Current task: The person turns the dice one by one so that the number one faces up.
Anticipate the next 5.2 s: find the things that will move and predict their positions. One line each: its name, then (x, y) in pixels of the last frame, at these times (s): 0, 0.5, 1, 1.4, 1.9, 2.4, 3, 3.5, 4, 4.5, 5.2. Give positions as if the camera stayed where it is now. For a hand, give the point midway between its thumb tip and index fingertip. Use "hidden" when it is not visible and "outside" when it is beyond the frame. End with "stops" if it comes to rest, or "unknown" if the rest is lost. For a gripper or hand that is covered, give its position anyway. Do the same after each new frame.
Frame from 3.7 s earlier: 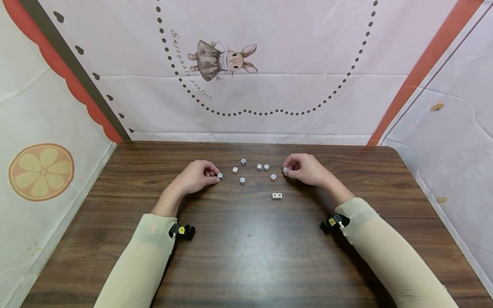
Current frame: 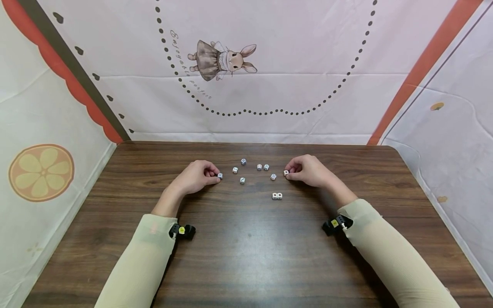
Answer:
small white die: (286, 173) (286, 173) (287, 178) (286, 187) (286, 195) stops
right hand: (284, 174) (285, 175) (286, 180) (286, 189) (286, 198) (284, 199) (284, 199) (284, 184) (274, 178) (269, 178) (274, 175)

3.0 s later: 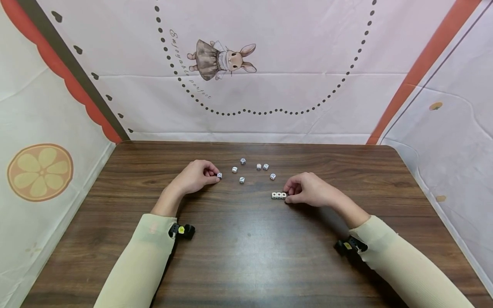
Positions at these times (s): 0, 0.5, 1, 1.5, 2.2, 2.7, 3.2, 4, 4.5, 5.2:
right hand: (284, 198) (283, 184) (273, 178) (268, 178) (274, 174) (278, 172) stops

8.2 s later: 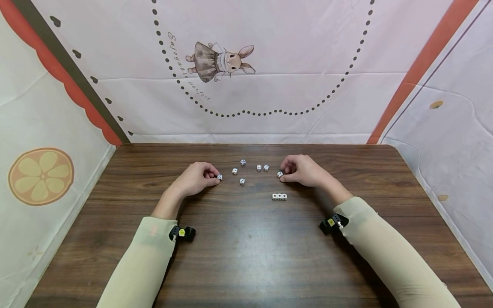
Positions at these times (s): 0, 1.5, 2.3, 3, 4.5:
small white die: (280, 175) (280, 171) (281, 173) (280, 174) (287, 182)
right hand: (279, 176) (278, 172) (279, 175) (280, 175) (287, 183)

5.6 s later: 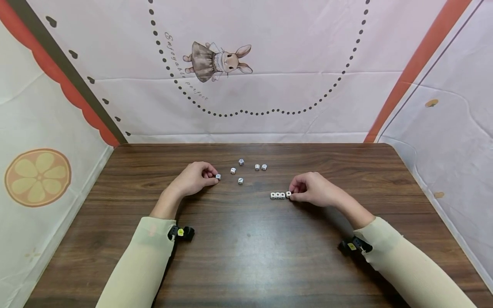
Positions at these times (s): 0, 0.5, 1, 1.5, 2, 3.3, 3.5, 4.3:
small white die: (264, 167) (264, 167) (264, 167) (264, 167) (264, 167) (264, 168) (265, 168) (275, 169)
right hand: (289, 196) (288, 198) (288, 198) (286, 189) (276, 171) (260, 170) (262, 170) (274, 171)

